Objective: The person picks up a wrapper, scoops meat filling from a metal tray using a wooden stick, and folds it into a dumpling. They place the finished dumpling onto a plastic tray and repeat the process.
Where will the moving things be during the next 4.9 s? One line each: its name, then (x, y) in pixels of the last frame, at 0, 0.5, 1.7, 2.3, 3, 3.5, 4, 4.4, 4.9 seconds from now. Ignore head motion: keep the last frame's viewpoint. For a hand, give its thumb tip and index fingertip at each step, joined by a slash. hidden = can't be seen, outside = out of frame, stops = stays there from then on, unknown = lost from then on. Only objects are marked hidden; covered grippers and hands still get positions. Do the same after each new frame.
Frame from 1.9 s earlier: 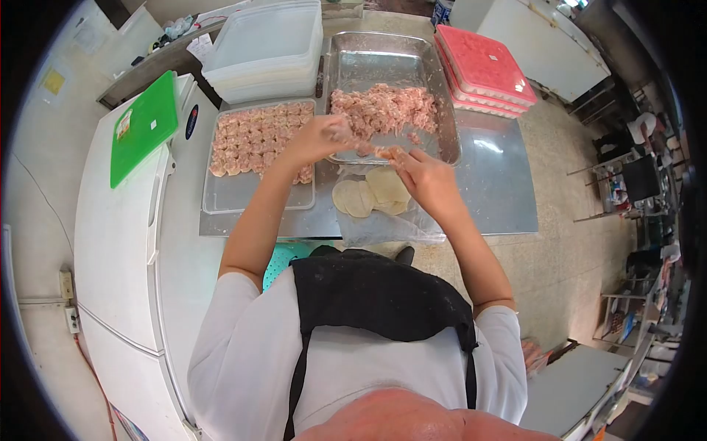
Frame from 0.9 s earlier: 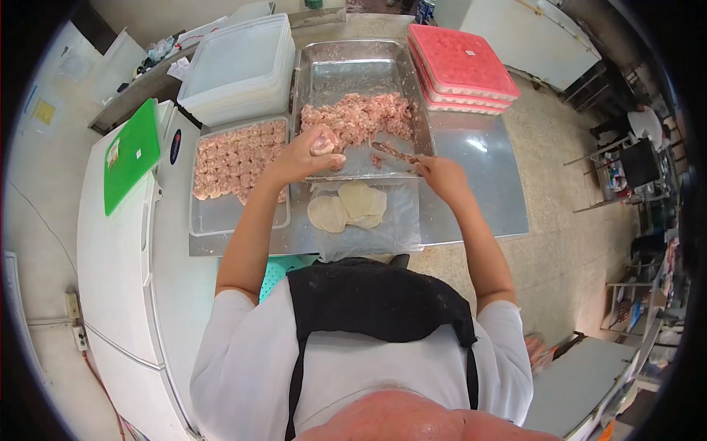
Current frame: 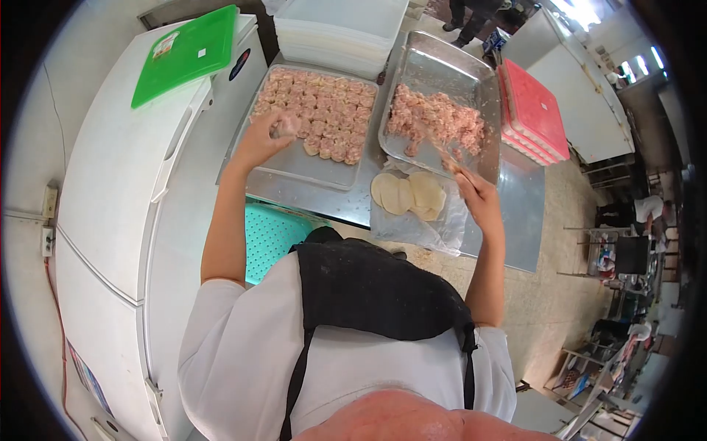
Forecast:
wooden filling stick: (444, 154) (465, 176) (480, 175) (445, 151) (468, 150) (495, 149) (504, 155) (482, 135) (477, 147)
dumpling wrapper with filling: hidden hidden (426, 174) (368, 132) (435, 116) (462, 121) (491, 138) (455, 115) (460, 129)
left hand: (298, 144)/(290, 123) (306, 146)/(296, 115) (424, 164)/(421, 157) (362, 122)/(363, 117) (418, 88)/(440, 96) (461, 97)/(465, 103) (499, 159)/(498, 146) (469, 135)/(460, 123) (469, 148)/(467, 123)
right hand: (459, 177)/(455, 168) (472, 200)/(467, 199) (495, 179)/(496, 180) (456, 158)/(461, 165) (482, 169)/(480, 158) (511, 167)/(506, 157) (519, 170)/(506, 162) (497, 151)/(492, 144) (497, 168)/(490, 164)

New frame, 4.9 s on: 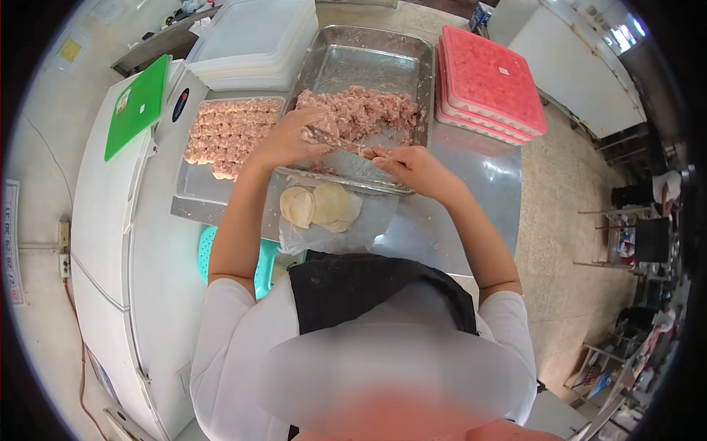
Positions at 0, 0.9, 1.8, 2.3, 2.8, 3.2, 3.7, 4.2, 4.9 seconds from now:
wooden filling stick: (349, 147) (292, 163) (420, 101) (391, 169) (394, 153) (351, 173) (319, 163) (346, 146) (354, 148)
dumpling wrapper with filling: (317, 132) (179, 163) hidden hidden hidden hidden hidden hidden hidden
dumpling wrapper with filling: hidden hidden hidden (309, 193) (302, 178) (256, 166) (244, 149) (308, 125) (272, 132)
left hand: (331, 152)/(332, 120) (186, 175)/(183, 158) (245, 180)/(241, 155) (332, 210)/(332, 199) (293, 169)/(297, 160) (233, 155)/(252, 152) (236, 147)/(242, 138) (268, 112)/(305, 102) (267, 127)/(267, 117)
right hand: (381, 166)/(377, 161) (299, 179)/(307, 168) (437, 102)/(442, 105) (414, 182)/(416, 183) (429, 162)/(430, 165) (370, 180)/(375, 185) (335, 167)/(345, 178) (375, 166)/(377, 160) (382, 150)/(387, 152)

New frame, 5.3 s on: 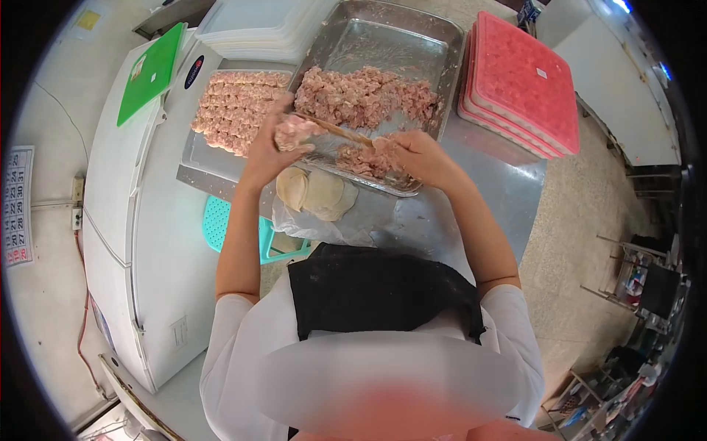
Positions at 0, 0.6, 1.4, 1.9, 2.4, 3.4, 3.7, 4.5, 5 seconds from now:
wooden filling stick: (346, 135) (376, 135) (327, 137) (222, 164) (180, 153) (305, 163) (359, 152) (380, 172) (381, 152)
dumpling wrapper with filling: (293, 132) (330, 128) (288, 125) (200, 149) (186, 141) (198, 134) hidden hidden hidden
left hand: (306, 141)/(293, 103) (340, 145)/(342, 134) (302, 152)/(304, 124) (208, 172)/(213, 148) (189, 155)/(190, 140) (210, 141)/(197, 118) (212, 159)/(205, 136) (303, 193)/(301, 185) (302, 195)/(303, 188)
right hand: (380, 152)/(374, 153) (406, 148)/(400, 142) (362, 161)/(361, 148) (243, 181)/(246, 167) (190, 176)/(197, 160) (313, 192)/(328, 194) (378, 162)/(387, 168) (390, 173)/(409, 176) (407, 156)/(424, 157)

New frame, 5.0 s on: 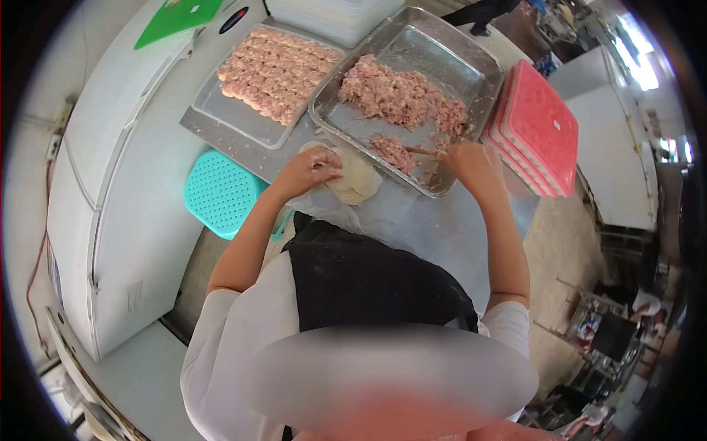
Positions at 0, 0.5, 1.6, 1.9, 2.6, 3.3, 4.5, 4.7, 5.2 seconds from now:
wooden filling stick: (423, 151) (407, 136) (402, 124) (408, 135) (439, 151) (456, 130) (367, 142) (368, 149) (365, 148)
dumpling wrapper with filling: (317, 157) (323, 160) (372, 81) (379, 99) (409, 124) (384, 111) (211, 84) stops
left hand: (336, 171)/(336, 165) (331, 161)/(331, 155) (342, 54)/(376, 57) (350, 60)/(389, 71) (421, 150)/(440, 126) (404, 126)/(407, 94) (210, 93)/(208, 76) (216, 88)/(213, 69) (211, 90)/(213, 69)
right hand: (447, 161)/(460, 166) (429, 146)/(437, 153) (407, 137)/(408, 139) (428, 163)/(430, 155) (467, 177)/(461, 163) (473, 147)/(469, 136) (368, 164)/(369, 156) (362, 181)/(361, 175) (360, 185)/(362, 179)

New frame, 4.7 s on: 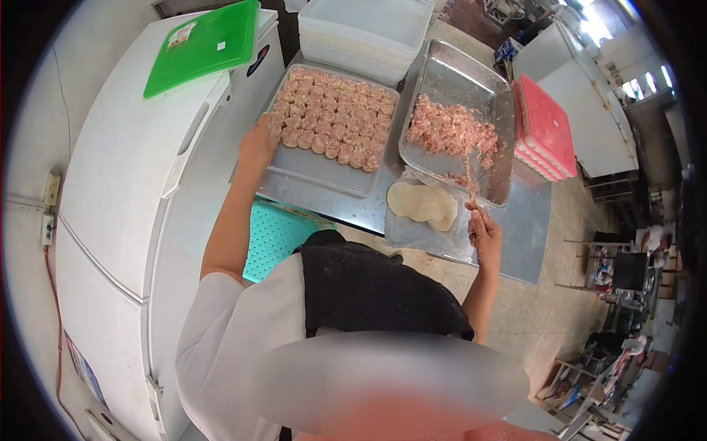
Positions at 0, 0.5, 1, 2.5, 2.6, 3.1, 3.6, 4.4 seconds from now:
wooden filling stick: (471, 185) (468, 185) (504, 193) (471, 188) (472, 188) (491, 163) (506, 166) (511, 168)
dumpling wrapper with filling: hidden hidden hidden (464, 210) (470, 204) (441, 130) (467, 145) (498, 153)
left hand: (277, 139)/(269, 117) (269, 141)/(269, 117) (306, 148)/(306, 124) (469, 204)/(468, 198) (472, 192)/(471, 187) (435, 119)/(433, 113) (451, 119)/(467, 123) (504, 168)/(506, 149)
right hand: (475, 212)/(467, 206) (475, 215)/(469, 209) (516, 191)/(524, 194) (484, 196)/(484, 198) (485, 193)/(483, 196) (505, 176)/(497, 184) (520, 184)/(516, 174) (527, 185)/(516, 178)

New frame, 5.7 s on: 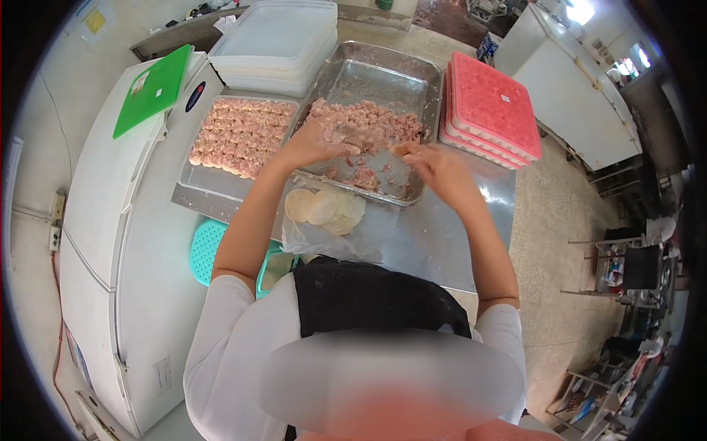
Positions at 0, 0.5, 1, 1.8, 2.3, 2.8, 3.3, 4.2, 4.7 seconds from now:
wooden filling stick: (384, 147) (383, 155) (315, 175) (423, 156) (406, 172) (371, 166) (368, 166) (361, 179) (366, 192)
dumpling wrapper with filling: (340, 132) (294, 132) (262, 141) (351, 159) (371, 152) (326, 151) (182, 182) (226, 180) (261, 184)
left hand: (350, 153)/(348, 124) (308, 155)/(311, 121) (266, 157)/(279, 125) (368, 177)/(362, 135) (387, 185)/(384, 162) (344, 174)/(340, 154) (188, 193)/(182, 174) (227, 189)/(230, 164) (261, 198)/(264, 170)
right hand: (409, 160)/(406, 146) (397, 174)/(401, 163) (312, 186)/(319, 170) (430, 175)/(424, 163) (431, 182)/(423, 174) (401, 185)/(396, 175) (372, 176)/(369, 168) (346, 221)/(353, 213) (354, 233)/(358, 224)

